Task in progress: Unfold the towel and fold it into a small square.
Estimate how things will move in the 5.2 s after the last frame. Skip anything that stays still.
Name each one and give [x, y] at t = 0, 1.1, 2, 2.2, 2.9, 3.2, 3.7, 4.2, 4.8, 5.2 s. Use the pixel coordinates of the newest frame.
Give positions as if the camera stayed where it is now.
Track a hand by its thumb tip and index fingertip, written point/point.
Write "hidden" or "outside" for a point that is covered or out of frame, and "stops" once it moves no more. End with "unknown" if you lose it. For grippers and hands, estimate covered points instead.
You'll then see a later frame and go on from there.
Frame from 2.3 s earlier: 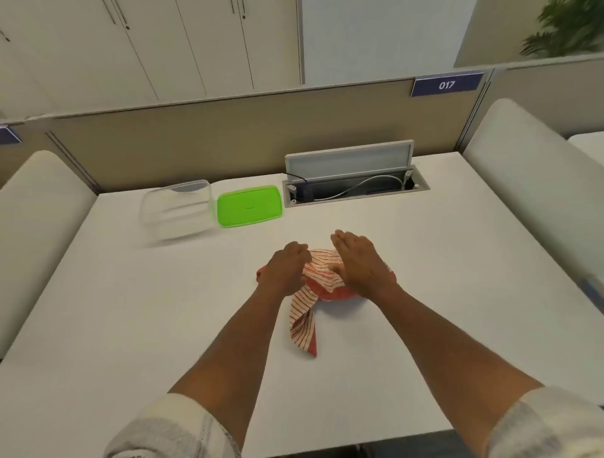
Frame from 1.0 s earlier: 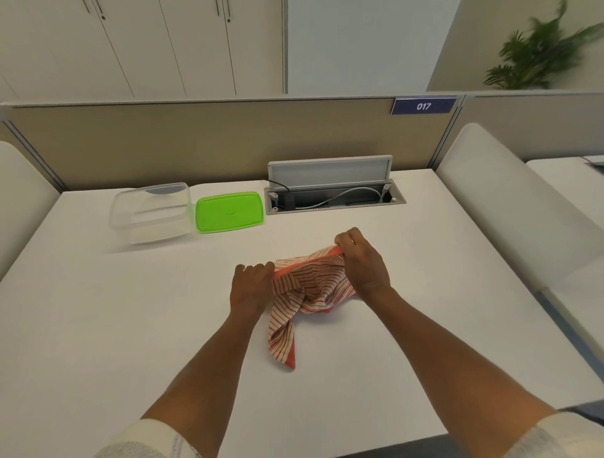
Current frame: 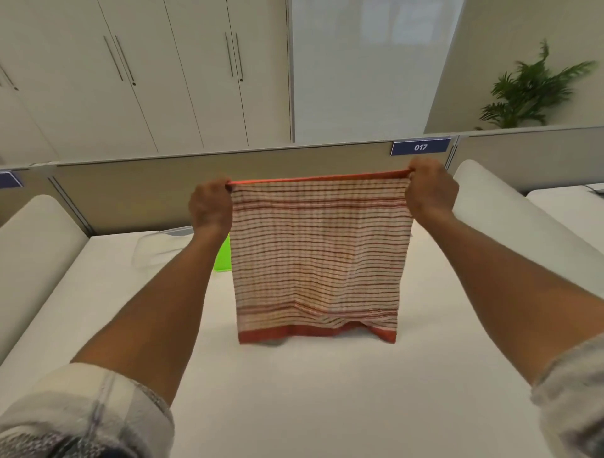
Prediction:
red and white striped towel: [319, 257] [318, 340] [315, 316] [313, 312] [315, 313] [310, 310] [298, 310] [293, 308] [327, 309] [340, 313]
left hand: [224, 187]/[230, 189] [221, 331]/[222, 333] [241, 277]/[240, 280] [244, 274]/[242, 276] [254, 282]/[248, 276] [250, 284]/[244, 279] [233, 281]/[230, 278] [241, 263]/[238, 256] [321, 257]/[319, 254] [349, 268]/[351, 268]
right hand: [413, 169]/[411, 175] [425, 354]/[423, 351] [390, 275]/[391, 279] [387, 275]/[387, 278] [261, 310]/[264, 298] [231, 345]/[235, 323] [224, 357]/[223, 340] [232, 323]/[231, 316] [331, 318]/[332, 317] [367, 331]/[365, 331]

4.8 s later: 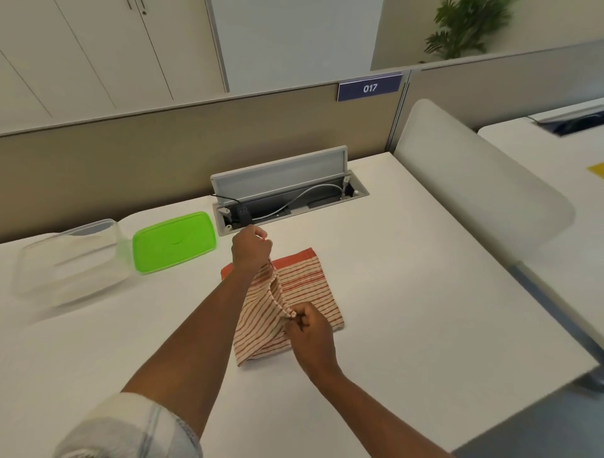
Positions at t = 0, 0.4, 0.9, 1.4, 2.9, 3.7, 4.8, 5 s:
red and white striped towel: [283, 304] [299, 302] [304, 302] [294, 291] [286, 297] [282, 285] stops
left hand: [269, 241]/[266, 237] [304, 245]/[307, 245] [313, 239]/[309, 243] [306, 315]/[291, 290] [254, 331]/[252, 328] [235, 274]/[238, 278] [262, 270]/[259, 257] [273, 284]/[262, 263]
right hand: [288, 317]/[289, 315] [332, 318]/[329, 319] [341, 329]/[356, 320] [327, 317]/[328, 302] [345, 317]/[339, 314] [318, 257]/[317, 252] [289, 259]/[290, 248] [278, 279]/[276, 262]

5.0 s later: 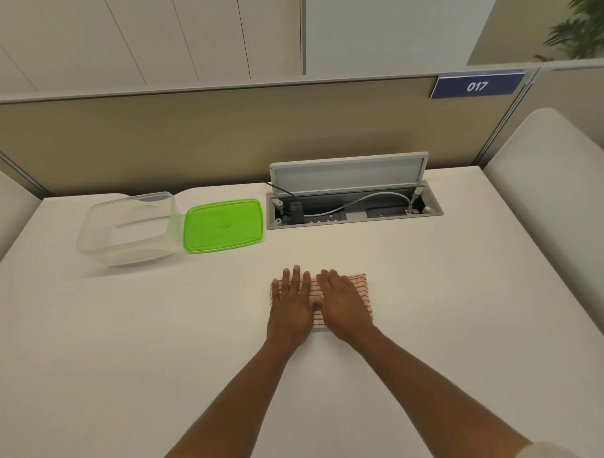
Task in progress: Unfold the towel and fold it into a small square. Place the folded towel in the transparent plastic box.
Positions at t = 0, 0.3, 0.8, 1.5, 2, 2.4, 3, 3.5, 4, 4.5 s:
red and white striped towel: [319, 299] [316, 302] [321, 303] [317, 301] [315, 305] [295, 305] [218, 275] [154, 210] [163, 225] [165, 233]
left hand: [312, 297]/[305, 271] [310, 301]/[298, 271] [307, 298]/[290, 268] [287, 306]/[270, 308] [285, 311]/[272, 308] [261, 316]/[255, 314] [149, 287]/[146, 285] [70, 204]/[70, 207] [96, 213]/[88, 213] [96, 222]/[89, 223]
right hand: [318, 295]/[320, 274] [319, 300]/[328, 275] [337, 294]/[357, 264] [350, 309]/[373, 295] [355, 310]/[357, 309] [335, 311]/[336, 307] [230, 275]/[238, 271] [147, 198]/[153, 200] [145, 204]/[157, 202] [155, 213]/[168, 206]

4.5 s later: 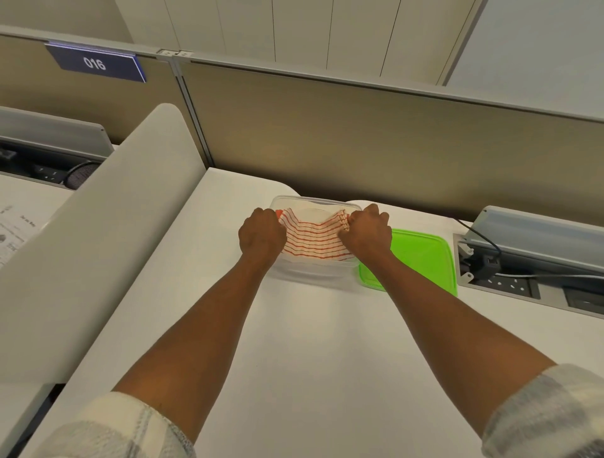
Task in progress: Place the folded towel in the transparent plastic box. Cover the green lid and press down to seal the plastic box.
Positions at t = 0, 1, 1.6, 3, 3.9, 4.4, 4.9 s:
green plastic lid: [412, 260] [412, 260] [404, 262] [390, 228] [324, 218] [317, 224] [314, 227]
left hand: [283, 223]/[272, 220] [347, 235]/[357, 211] [379, 287]/[386, 286] [352, 228]/[330, 208] [293, 217]/[271, 202] [288, 220]/[269, 215] [279, 223]/[262, 209]
right hand: [345, 230]/[355, 224] [389, 239]/[394, 222] [463, 306]/[456, 289] [471, 252]/[474, 259] [364, 223]/[372, 220] [356, 225]/[368, 222] [352, 230]/[367, 218]

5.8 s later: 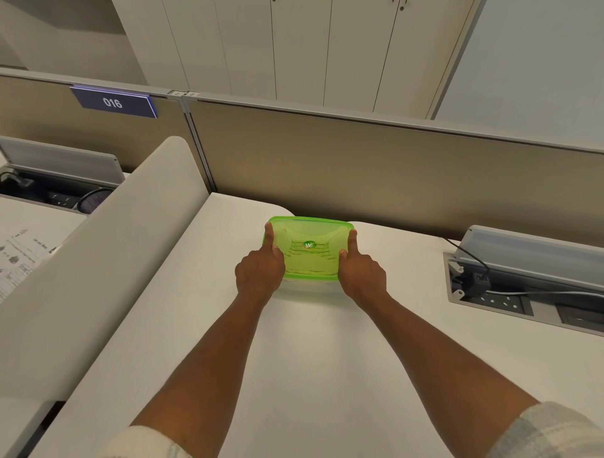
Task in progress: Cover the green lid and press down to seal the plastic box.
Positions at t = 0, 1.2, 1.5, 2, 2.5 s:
left hand: [272, 246]/[265, 222] [277, 242]/[271, 219] [280, 242]/[270, 220] [310, 248]/[305, 226] [312, 246]/[304, 222]
right hand: [347, 250]/[356, 229] [348, 251]/[360, 229] [342, 249]/[363, 231] [319, 247]/[331, 227] [318, 245]/[331, 226]

